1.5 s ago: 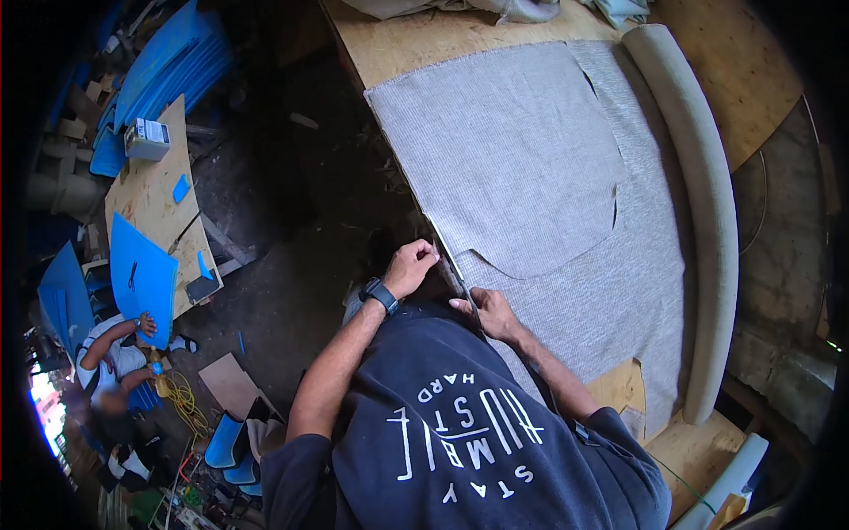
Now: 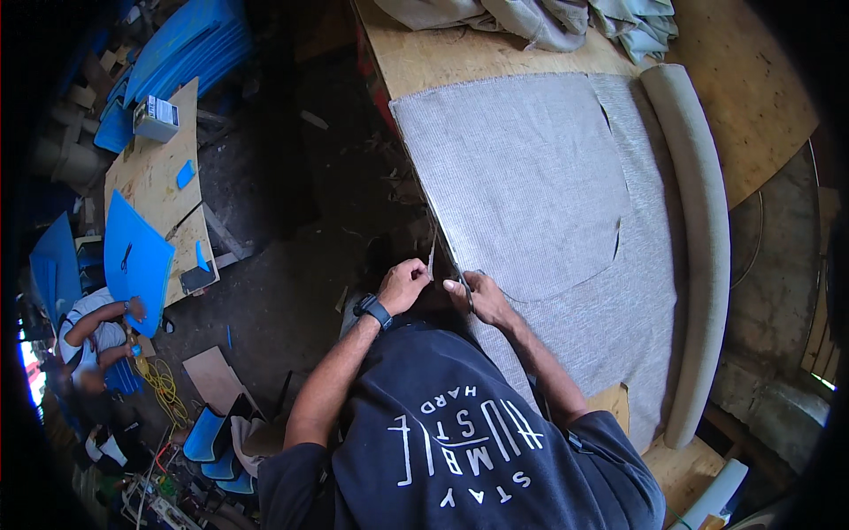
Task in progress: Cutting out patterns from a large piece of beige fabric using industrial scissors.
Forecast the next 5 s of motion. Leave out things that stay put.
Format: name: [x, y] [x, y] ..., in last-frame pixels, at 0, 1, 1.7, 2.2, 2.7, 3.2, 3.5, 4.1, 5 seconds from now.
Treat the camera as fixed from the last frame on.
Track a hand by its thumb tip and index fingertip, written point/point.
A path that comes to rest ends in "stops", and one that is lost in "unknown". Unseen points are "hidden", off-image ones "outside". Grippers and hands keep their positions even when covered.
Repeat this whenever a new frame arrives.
large metal scissors: [460, 274] [451, 249] [447, 243] [449, 248] [448, 241] [444, 235] [443, 237] [442, 233] [437, 216]
thin beige fabric strip: [431, 257] [422, 246] [400, 224] [420, 186] [420, 188] [415, 185] [413, 175] stops
left hand: [428, 277]/[423, 277] [419, 279]/[415, 280] [381, 269]/[378, 266] [421, 189]/[417, 180] [415, 192]/[412, 192] [410, 191]/[407, 191] [411, 172]/[410, 174] [415, 172]/[411, 176] [407, 170]/[407, 176]
right hand: [447, 283]/[465, 300] [442, 263]/[460, 283] [435, 256]/[448, 275] [445, 267]/[456, 286] [441, 255]/[453, 276] [431, 246]/[452, 268] [434, 249]/[450, 272] [435, 244]/[447, 267] [428, 223]/[441, 249]

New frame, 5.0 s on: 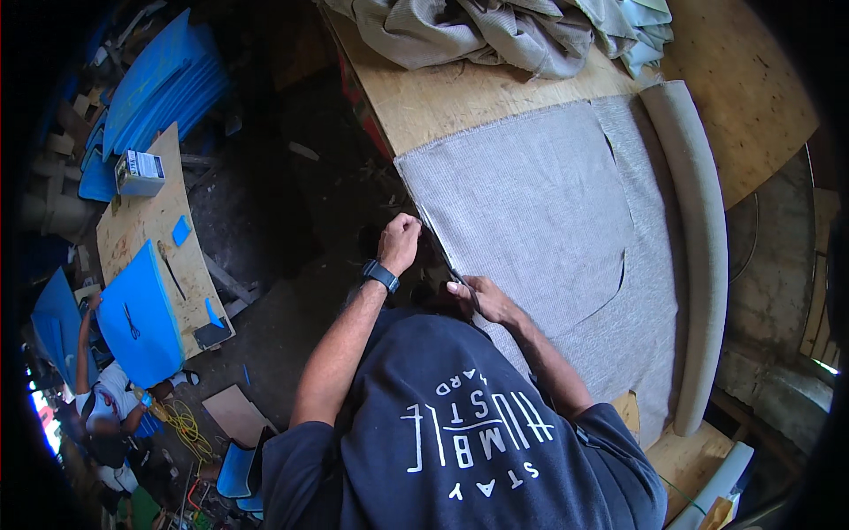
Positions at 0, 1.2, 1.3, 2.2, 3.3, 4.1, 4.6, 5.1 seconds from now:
large metal scissors: [454, 274] [448, 260] [448, 262] [435, 235] [410, 239] [355, 234] [349, 217] [357, 209]
left hand: [416, 224]/[417, 229] [419, 224]/[415, 227] [418, 223]/[415, 226] [410, 225]/[407, 228] [348, 197]/[354, 188] [386, 147]/[390, 149] [400, 152]/[400, 160] [402, 155]/[402, 162]
right hand: [448, 285]/[460, 303] [438, 273]/[456, 287] [437, 275]/[456, 289] [423, 248]/[444, 266] [396, 270]/[413, 283] [325, 241]/[312, 258] [319, 212]/[303, 229] [328, 204]/[312, 222]

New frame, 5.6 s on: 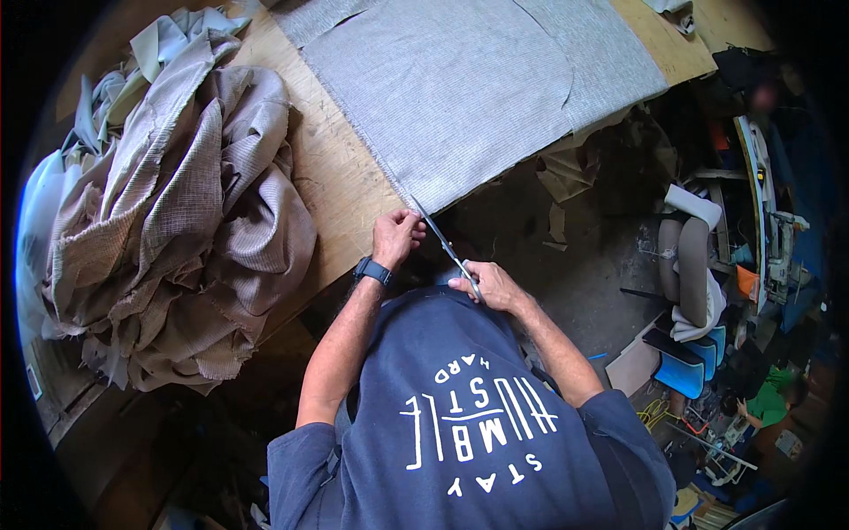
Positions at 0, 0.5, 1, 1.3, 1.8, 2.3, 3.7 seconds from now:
large metal scissors: [451, 252] [445, 244] [433, 227] [425, 215] [415, 196] [398, 175] [387, 155]
frayed selvage strip: [413, 211] [413, 211] [407, 207] [404, 204] [396, 200] [387, 194] [364, 144]
left hand: [415, 212]/[419, 218] [416, 213]/[419, 223] [409, 221]/[412, 229] [408, 223]/[411, 232] [400, 226]/[399, 236] [392, 232]/[391, 240] [361, 152]/[357, 154]
right hand: [450, 284]/[470, 287] [444, 275]/[465, 283] [432, 258]/[455, 270] [424, 243]/[447, 255] [414, 224]/[438, 239] [396, 199]/[421, 219] [388, 173]/[406, 194]

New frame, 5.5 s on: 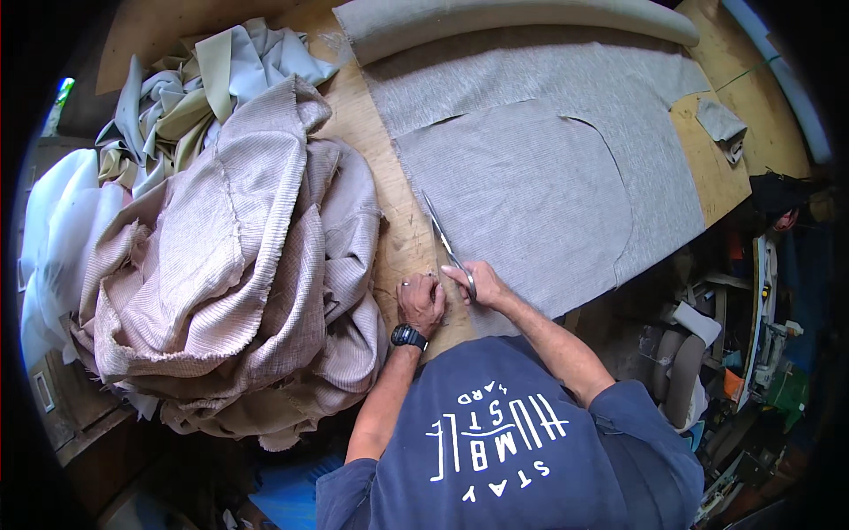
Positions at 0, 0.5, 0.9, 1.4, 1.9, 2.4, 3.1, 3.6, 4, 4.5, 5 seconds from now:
large metal scissors: [447, 244] [441, 232] [435, 218] [432, 223] [427, 211] [419, 194] [410, 171] [428, 184] [451, 202] [514, 292] [661, 213]
frayed selvage strip: [435, 252] [431, 245] [435, 251] [432, 250] [427, 245] [425, 241] [423, 239] [419, 223] [430, 228] [390, 308] [396, 309]
left hand: [440, 288]/[435, 286] [439, 289]/[435, 286] [439, 286]/[434, 285] [441, 291]/[436, 289] [440, 288]/[435, 287] [440, 290]/[436, 288] [439, 292]/[435, 292] [436, 291]/[432, 290] [442, 305]/[438, 303] [410, 354]/[406, 356] [493, 314]/[489, 306]
right hand: [445, 268]/[457, 286] [440, 258]/[457, 273] [442, 232]/[449, 261] [435, 239]/[449, 261] [429, 237]/[447, 256] [421, 219]/[439, 239] [410, 194]/[426, 214] [420, 206]/[438, 223] [445, 201]/[458, 221] [494, 287]/[503, 297] [638, 228]/[652, 229]

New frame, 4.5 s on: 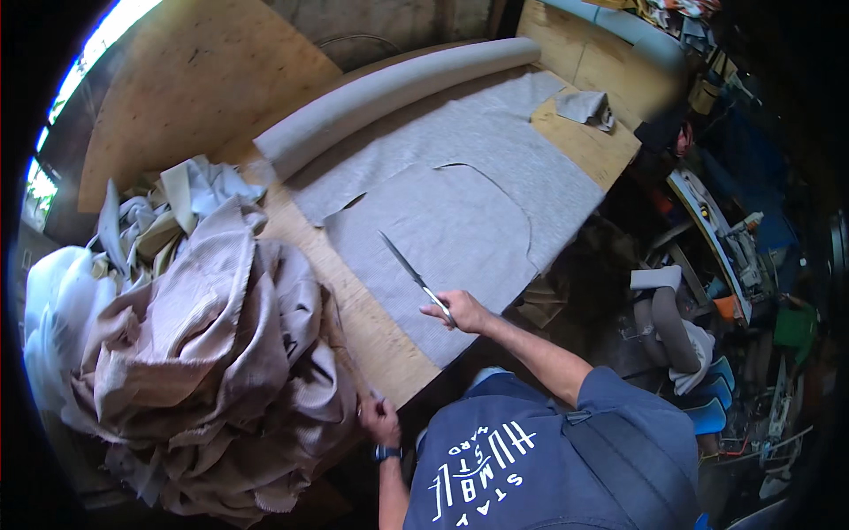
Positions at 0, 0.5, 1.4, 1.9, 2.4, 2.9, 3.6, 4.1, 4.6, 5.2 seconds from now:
large metal scissors: [423, 285] [551, 197] [576, 210] [576, 210] [555, 190] [564, 213] stops
ribbed beige fabric template: [431, 249] [431, 249] [475, 157] [550, 155] [558, 162] stops
rounded beige fabric panel: hidden hidden [447, 243] [447, 243] [439, 229] [430, 205] [540, 270] [695, 233] [662, 279] [662, 279]
left hand: [385, 403]/[383, 406] [443, 341]/[436, 335] [509, 256]/[505, 250] [460, 363]/[457, 343] [408, 289]/[404, 290] [401, 239]/[389, 219] [569, 301]/[561, 297] [644, 283]/[640, 271] [648, 286]/[637, 282] [762, 237]/[773, 217]
right hand: [424, 306]/[438, 315] [544, 222]/[558, 218] [524, 140]/[522, 134] [557, 196]/[562, 191] [550, 213]/[556, 193] [527, 262]/[527, 258] [552, 268]/[538, 279] [723, 251]/[717, 244] [670, 310]/[664, 310] [571, 262]/[568, 261]

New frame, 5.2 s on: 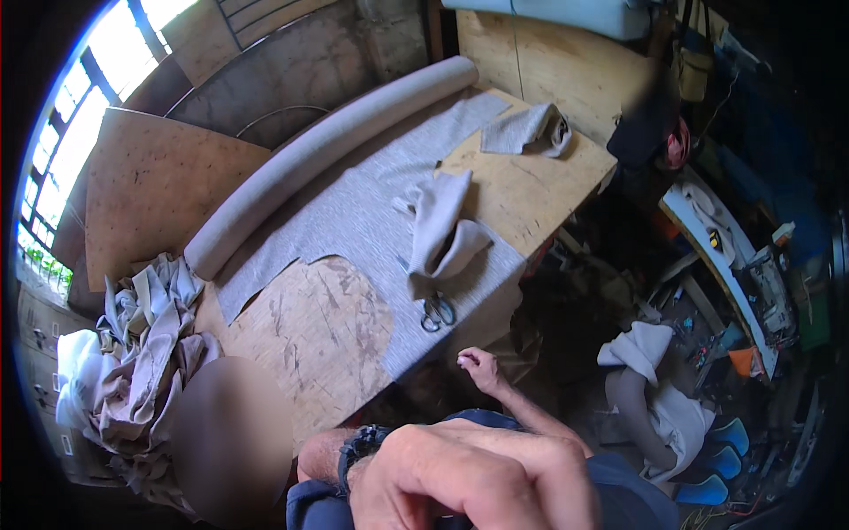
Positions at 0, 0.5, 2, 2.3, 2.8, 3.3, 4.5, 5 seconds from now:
large metal scissors: [431, 305] [431, 305] [467, 361] [450, 317] [489, 402] [592, 422] [541, 440] [505, 415]
ribbed beige fabric template: [440, 232] [440, 232] [304, 312] [242, 364] [258, 376] stops
large beige fabric sheet: [369, 219] [369, 219] [369, 219] [369, 219] [369, 219] [369, 219] [460, 302] [435, 288]
left hand: outside [149, 473]/[162, 471] [233, 326]/[238, 321] [229, 379]/[227, 380] [412, 433]/[417, 428] [434, 388]/[435, 382] [532, 425]/[531, 428] [532, 439]/[536, 439]
right hand: [461, 358]/[460, 355] [414, 339]/[419, 335] [472, 374]/[476, 369] [444, 326]/[444, 326] [475, 416]/[470, 422] [580, 445]/[574, 438] [552, 471]/[558, 463] [513, 437]/[525, 437]

